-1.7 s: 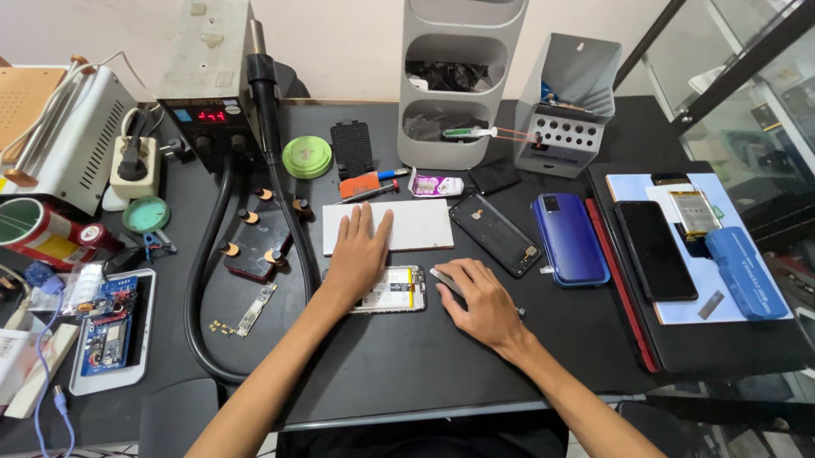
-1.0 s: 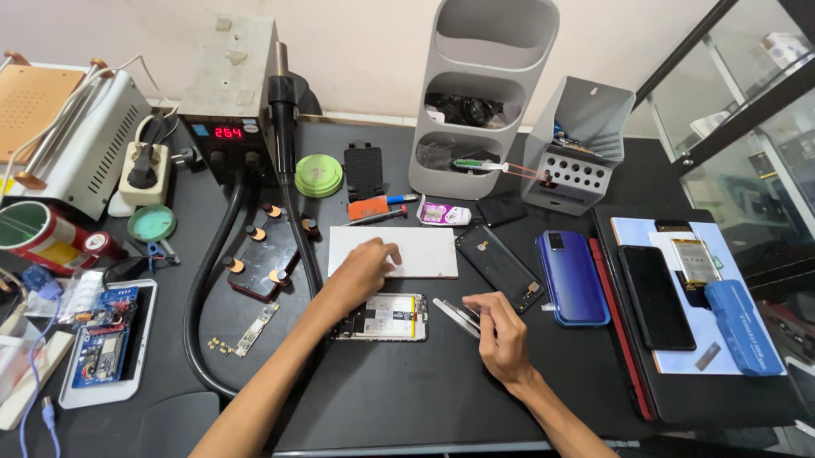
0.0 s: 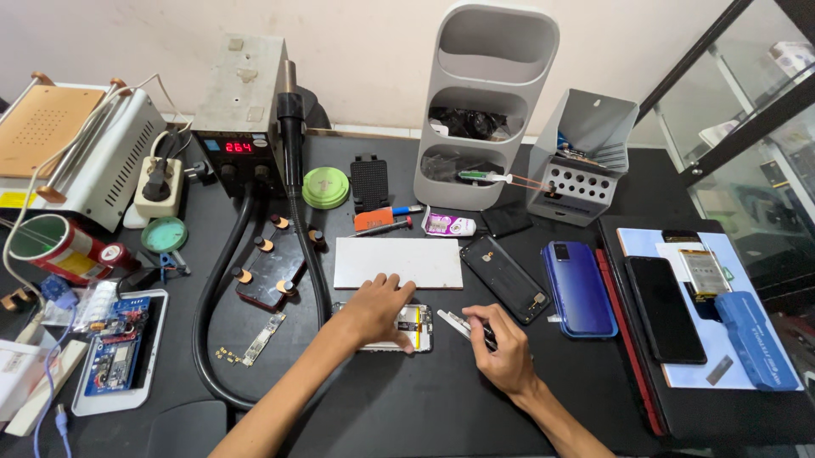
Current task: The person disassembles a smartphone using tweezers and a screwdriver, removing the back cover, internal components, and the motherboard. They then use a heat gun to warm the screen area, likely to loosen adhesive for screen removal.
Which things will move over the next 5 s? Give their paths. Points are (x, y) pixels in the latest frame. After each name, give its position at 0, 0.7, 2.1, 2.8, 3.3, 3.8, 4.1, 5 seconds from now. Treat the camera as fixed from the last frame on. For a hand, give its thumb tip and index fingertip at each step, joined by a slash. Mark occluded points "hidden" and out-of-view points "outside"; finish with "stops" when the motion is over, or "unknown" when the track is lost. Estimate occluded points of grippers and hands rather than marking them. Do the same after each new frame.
opened smartphone with exposed battery: (385, 327) (383, 328) (418, 302) (404, 327) (408, 335) stops
black-handled precision screwdriver: (488, 335) (486, 345) (510, 348) (503, 337) (498, 334) (469, 314) (465, 315) (460, 313)
left hand: (406, 353)/(408, 292) (404, 359)/(403, 297) (368, 243)/(360, 228) (412, 310)/(426, 317) (414, 320)/(428, 323) stops
right hand: (474, 319)/(470, 312) (461, 336)/(452, 326) (444, 335)/(441, 330) (478, 339)/(482, 336) (497, 345)/(498, 325) (454, 322)/(464, 306) (455, 323)/(463, 309) (447, 318)/(460, 309)

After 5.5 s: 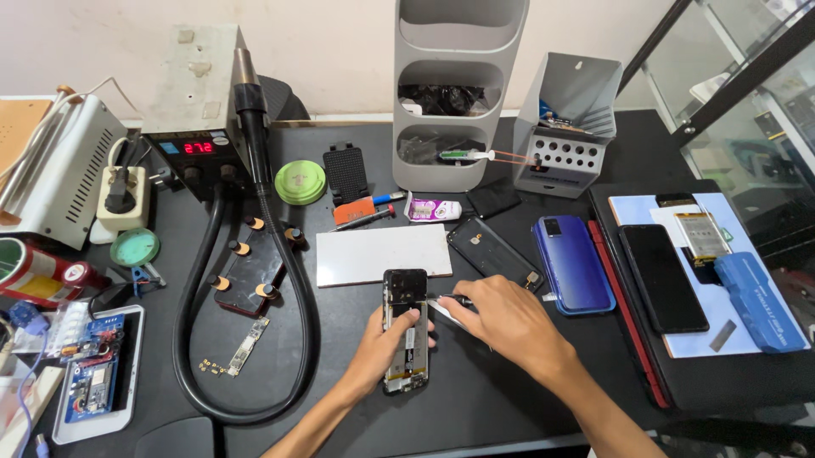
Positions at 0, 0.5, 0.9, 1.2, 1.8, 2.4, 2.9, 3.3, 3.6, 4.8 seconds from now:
black-handled precision screwdriver: (458, 300) (449, 307) (446, 306) (445, 304) (445, 306) (500, 244) (499, 243) (500, 241) (473, 285) (435, 304)
right hand: (444, 305)/(460, 302) (438, 312)/(459, 301) (441, 306)/(464, 305) (439, 303)/(461, 303) (437, 318)/(451, 289) (500, 255)/(510, 255) (497, 261)/(502, 260) (494, 268)/(496, 251) (461, 303)/(447, 275) (427, 317)/(429, 295)

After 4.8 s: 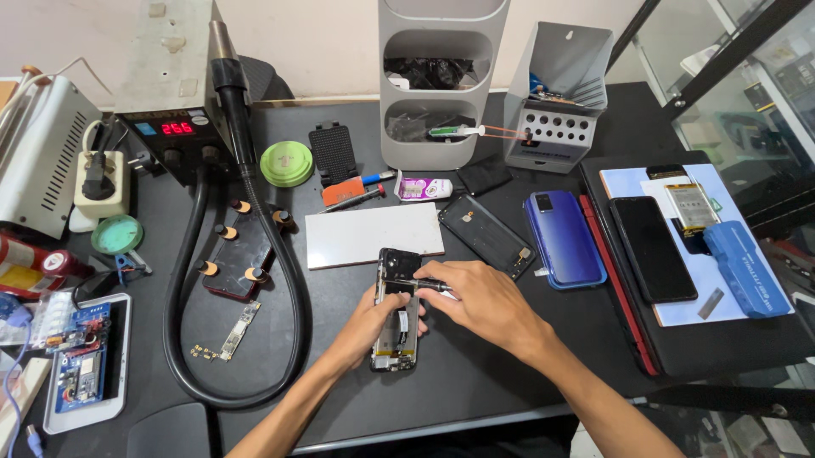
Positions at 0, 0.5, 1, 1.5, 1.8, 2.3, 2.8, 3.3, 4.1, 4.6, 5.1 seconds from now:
opened smartphone with exposed battery: (396, 310) (395, 311) (401, 315) (402, 314) (402, 314) (404, 314) (407, 312) (406, 312) (413, 308) stops
left hand: (405, 296)/(415, 293) (403, 296)/(413, 294) (412, 294)/(417, 290) (412, 293)/(417, 286) (414, 293)/(418, 289) (414, 294)/(419, 289) (417, 292)/(421, 286) stops
right hand: (421, 297)/(422, 275) (420, 297)/(420, 276) (424, 294)/(445, 280) (419, 304)/(438, 268) (424, 289)/(442, 275) (425, 300)/(443, 271) (432, 280)/(454, 283) (427, 287)/(448, 279) (423, 290)/(435, 257) (421, 290)/(432, 261) (413, 286)/(426, 253)

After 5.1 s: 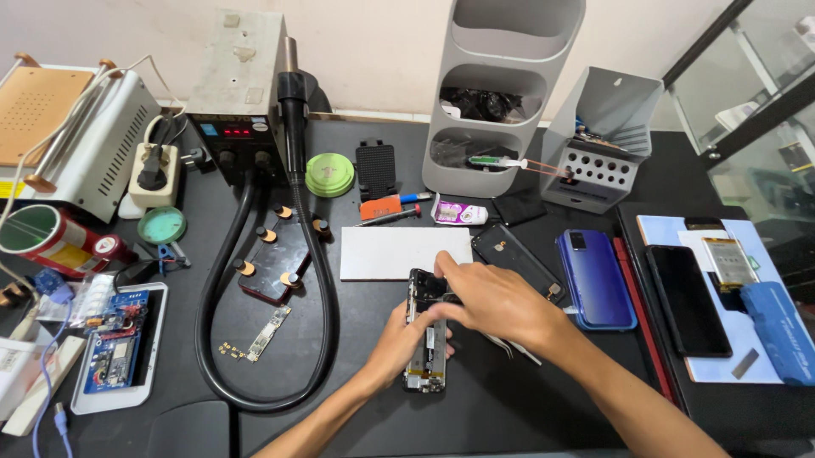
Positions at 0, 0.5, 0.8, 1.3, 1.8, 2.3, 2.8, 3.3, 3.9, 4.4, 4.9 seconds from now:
opened smartphone with exposed battery: (427, 329) (424, 331) (424, 332) (423, 333) (423, 331) (414, 325) (413, 333) (412, 338) (410, 343) stops
black-handled precision screwdriver: (448, 298) (444, 297) (441, 295) (447, 296) (460, 297) (523, 251) (521, 247) (481, 295) (466, 298) stops
left hand: (434, 309)/(442, 309) (432, 311)/(437, 312) (434, 313)/(439, 314) (431, 311)/(437, 314) (431, 311)/(438, 310) (421, 304)/(431, 305) (420, 305)/(437, 311) (418, 304)/(431, 291) (424, 311)/(429, 283) (432, 325)/(436, 292) (429, 323)/(437, 303)
right hand: (434, 308)/(449, 277) (429, 306)/(444, 283) (428, 289)/(460, 295) (435, 307)/(457, 293) (460, 305)/(467, 294) (526, 271)/(531, 270) (520, 264)/(524, 259) (473, 306)/(479, 280) (457, 309)/(462, 287) (464, 288)/(477, 293) (458, 288)/(473, 290)

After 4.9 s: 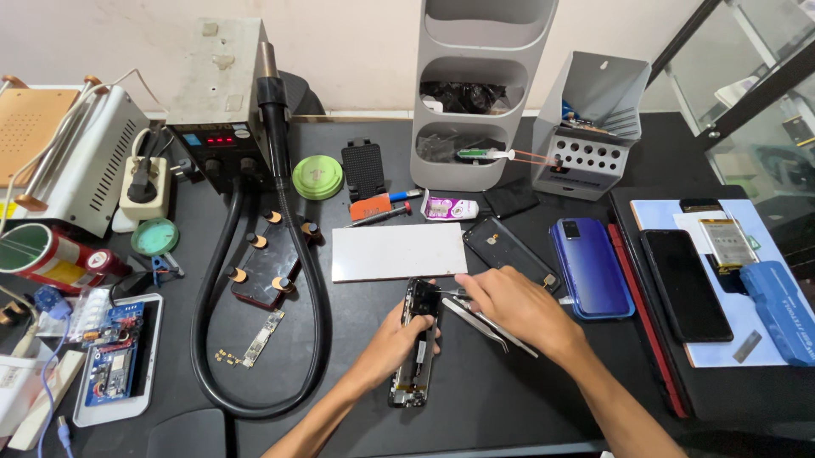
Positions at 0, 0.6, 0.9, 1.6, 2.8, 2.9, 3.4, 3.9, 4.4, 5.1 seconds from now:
opened smartphone with exposed battery: (415, 342) (414, 343) (413, 343) (413, 343) (429, 333) stops
black-handled precision screwdriver: (465, 294) (465, 294) (464, 295) (470, 294) (521, 236) (505, 256) (459, 277) (458, 277) (456, 275) (449, 268)
left hand: (429, 319)/(437, 299) (427, 320)/(434, 294) (425, 321)/(434, 292) (425, 318)/(432, 287) (430, 297)/(441, 298) (431, 296)/(442, 298) (438, 302)/(444, 274) (438, 303)/(443, 274) (439, 300)/(445, 273) (436, 299)/(441, 279)
right hand: (455, 283)/(472, 284) (453, 301)/(472, 276) (452, 300)/(473, 279) (460, 301)/(471, 287) (515, 266)/(505, 252) (498, 276)/(484, 257) (456, 292)/(460, 268) (455, 292)/(459, 268) (454, 290)/(461, 267) (434, 267)/(472, 273)

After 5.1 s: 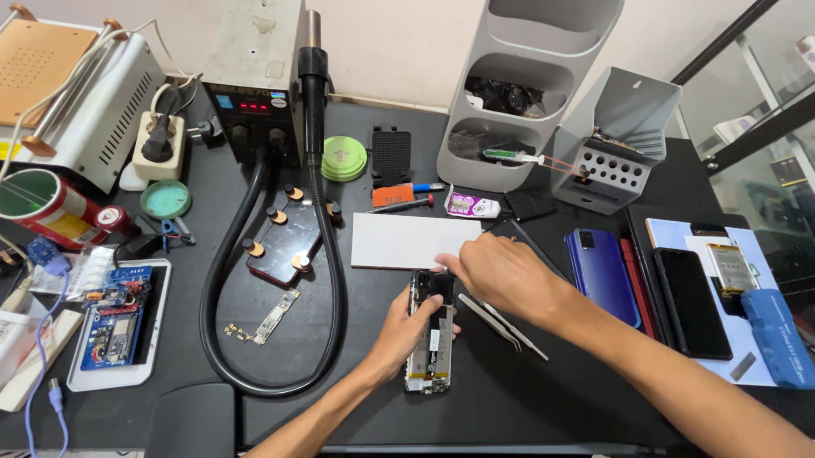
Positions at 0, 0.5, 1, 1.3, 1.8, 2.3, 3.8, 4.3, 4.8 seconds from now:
opened smartphone with exposed battery: (430, 331) (427, 331) (421, 334) (417, 334) (411, 334) (413, 334) (415, 335) (421, 343) (422, 345)
black-handled precision screwdriver: (458, 266) (450, 264) (447, 271) (440, 269) (434, 275) (463, 275) hidden hidden hidden
left hand: (439, 296)/(443, 276) (434, 298)/(438, 280) (429, 298)/(433, 276) (426, 299)/(431, 283) (419, 299)/(425, 285) (423, 301)/(432, 271) (416, 327)/(435, 271) (404, 284)/(431, 268) (403, 286)/(424, 267)
right hand: (444, 264)/(480, 273) (440, 272)/(463, 258) (441, 279)/(452, 253) (427, 271)/(453, 264) (431, 284)/(446, 259) (469, 283)/(472, 268) (465, 312)/(466, 275) (445, 323)/(441, 276) (443, 323)/(437, 278)

